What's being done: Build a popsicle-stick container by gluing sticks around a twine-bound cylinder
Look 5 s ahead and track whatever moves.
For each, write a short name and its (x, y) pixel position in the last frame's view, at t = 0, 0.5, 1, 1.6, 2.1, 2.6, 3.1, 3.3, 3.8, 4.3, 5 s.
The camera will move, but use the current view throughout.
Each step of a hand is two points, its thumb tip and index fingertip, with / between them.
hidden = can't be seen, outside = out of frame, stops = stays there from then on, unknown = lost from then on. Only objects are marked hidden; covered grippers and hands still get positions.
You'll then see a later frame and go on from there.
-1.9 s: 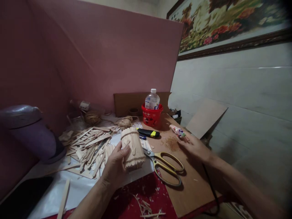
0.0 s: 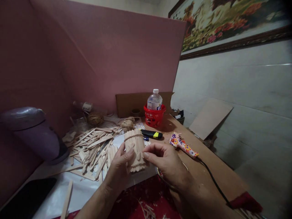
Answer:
left hand: (137, 149)/(136, 139) (138, 150)/(136, 139) (142, 154)/(137, 137) (143, 155)/(137, 138) (140, 153)/(135, 139) (141, 153)/(137, 139) (140, 153)/(136, 140) stops
right hand: (143, 154)/(143, 156) (142, 156)/(143, 156) (142, 157)/(144, 157) (143, 158)/(143, 160) (145, 156)/(143, 157) (146, 158)/(141, 158) (146, 158)/(140, 158) (146, 158)/(141, 160) (147, 160)/(140, 159) (150, 154)/(141, 152) (146, 154)/(141, 159)

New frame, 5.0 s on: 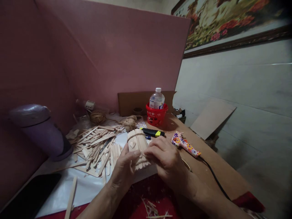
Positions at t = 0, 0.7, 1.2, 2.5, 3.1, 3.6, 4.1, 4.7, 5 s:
popsicle-stick container with twine bands: (139, 149) (137, 149) (133, 145) (137, 148) (137, 149) (138, 149) (136, 147) stops
small wooden leaf-shaped piece: (143, 153) (142, 153) (138, 146) hidden hidden hidden hidden hidden hidden
left hand: (142, 151)/(140, 139) (141, 151)/(136, 140) (132, 145)/(133, 135) (141, 152)/(142, 146) (140, 153)/(145, 150) (141, 154)/(144, 152) (132, 144)/(127, 128) (132, 143)/(122, 126) (134, 145)/(123, 126)
right hand: (149, 152)/(145, 156) (148, 153)/(144, 158) (149, 142)/(144, 143) (146, 158)/(142, 135) (146, 159)/(142, 136) (146, 160)/(143, 136) (144, 156)/(146, 132) (146, 156)/(149, 136) (149, 153)/(148, 148)

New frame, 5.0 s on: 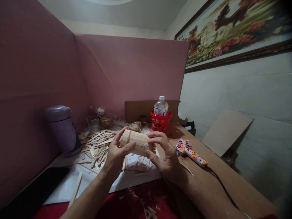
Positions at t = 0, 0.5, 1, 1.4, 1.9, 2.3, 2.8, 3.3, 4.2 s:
left hand: (135, 141)/(127, 126) (136, 142)/(128, 128) (135, 141)/(128, 128) (135, 142)/(128, 130) (135, 142)/(129, 130) (136, 141)/(129, 129) (134, 140)/(132, 136) (135, 141)/(131, 132) (141, 144)/(145, 135)
right hand: (149, 150)/(148, 144) (149, 151)/(147, 149) (149, 151)/(148, 142) (149, 149)/(147, 146) (149, 150)/(148, 147) (149, 150)/(148, 146) (161, 139)/(155, 142) (157, 138)/(155, 135) (147, 149)/(149, 135)

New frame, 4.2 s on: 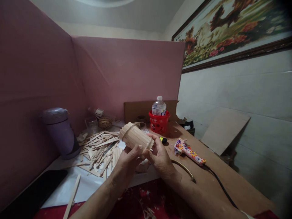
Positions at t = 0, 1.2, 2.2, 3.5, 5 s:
popsicle-stick container with twine bands: (136, 139) (133, 141) (135, 143) (144, 141) (142, 140)
left hand: (140, 144)/(143, 136) (137, 144)/(135, 140) (133, 145)/(137, 139) (148, 153)/(136, 138) (146, 153)/(133, 138)
right hand: (145, 150)/(147, 136) (153, 140)/(152, 142) (144, 152)/(147, 156) (147, 146)/(147, 147) (157, 143)/(156, 142)

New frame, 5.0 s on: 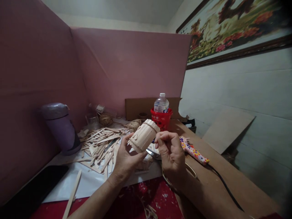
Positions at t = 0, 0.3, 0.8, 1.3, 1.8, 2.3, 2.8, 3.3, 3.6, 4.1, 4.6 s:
popsicle-stick container with twine bands: (144, 137) (146, 138) (148, 139) (153, 140) (135, 131) (123, 128) (130, 128) (135, 130) stops
left hand: (147, 150)/(134, 135) (148, 154)/(137, 135) (144, 155)/(141, 137) (148, 155)/(146, 140) (140, 143)/(126, 132) (124, 135)/(120, 134) (122, 134)/(128, 130) (124, 134)/(139, 136) (127, 136)/(139, 137) (128, 136)/(138, 139) (127, 135)/(139, 139)
right hand: (160, 141)/(158, 139) (148, 150)/(143, 148) (147, 150)/(145, 153) (152, 147)/(151, 149) (162, 143)/(162, 141) (184, 124)/(181, 123) (152, 133)/(149, 129) (156, 139)/(150, 142) (151, 140)/(145, 140) (148, 144)/(143, 143) (147, 149)/(139, 141)

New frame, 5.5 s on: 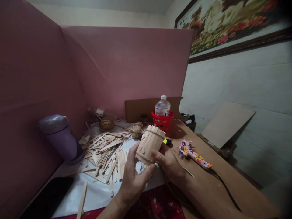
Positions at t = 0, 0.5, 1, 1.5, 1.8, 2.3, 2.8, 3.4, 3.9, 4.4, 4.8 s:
popsicle-stick container with twine bands: (150, 145) (149, 144) (153, 146) (152, 148) (152, 150) (156, 144) (163, 138) (159, 142) (144, 153) (142, 152) (141, 152)
left hand: (154, 165)/(142, 144) (146, 154)/(143, 145) (153, 162)/(146, 145) (144, 151)/(149, 149) (143, 149)/(147, 149) (145, 152)/(149, 156) (153, 163)/(150, 166) (138, 149)/(133, 144) (141, 148)/(148, 145) (145, 158)/(143, 150) (145, 158)/(144, 146)
right hand: (152, 151)/(148, 139) (156, 144)/(149, 140) (157, 145)/(152, 140) (157, 146)/(151, 140) (157, 143)/(152, 138) (166, 137)/(157, 132) (173, 131)/(163, 129) (168, 135)/(160, 133) (159, 149)/(153, 143) (153, 164)/(148, 159) (152, 159)/(152, 162)

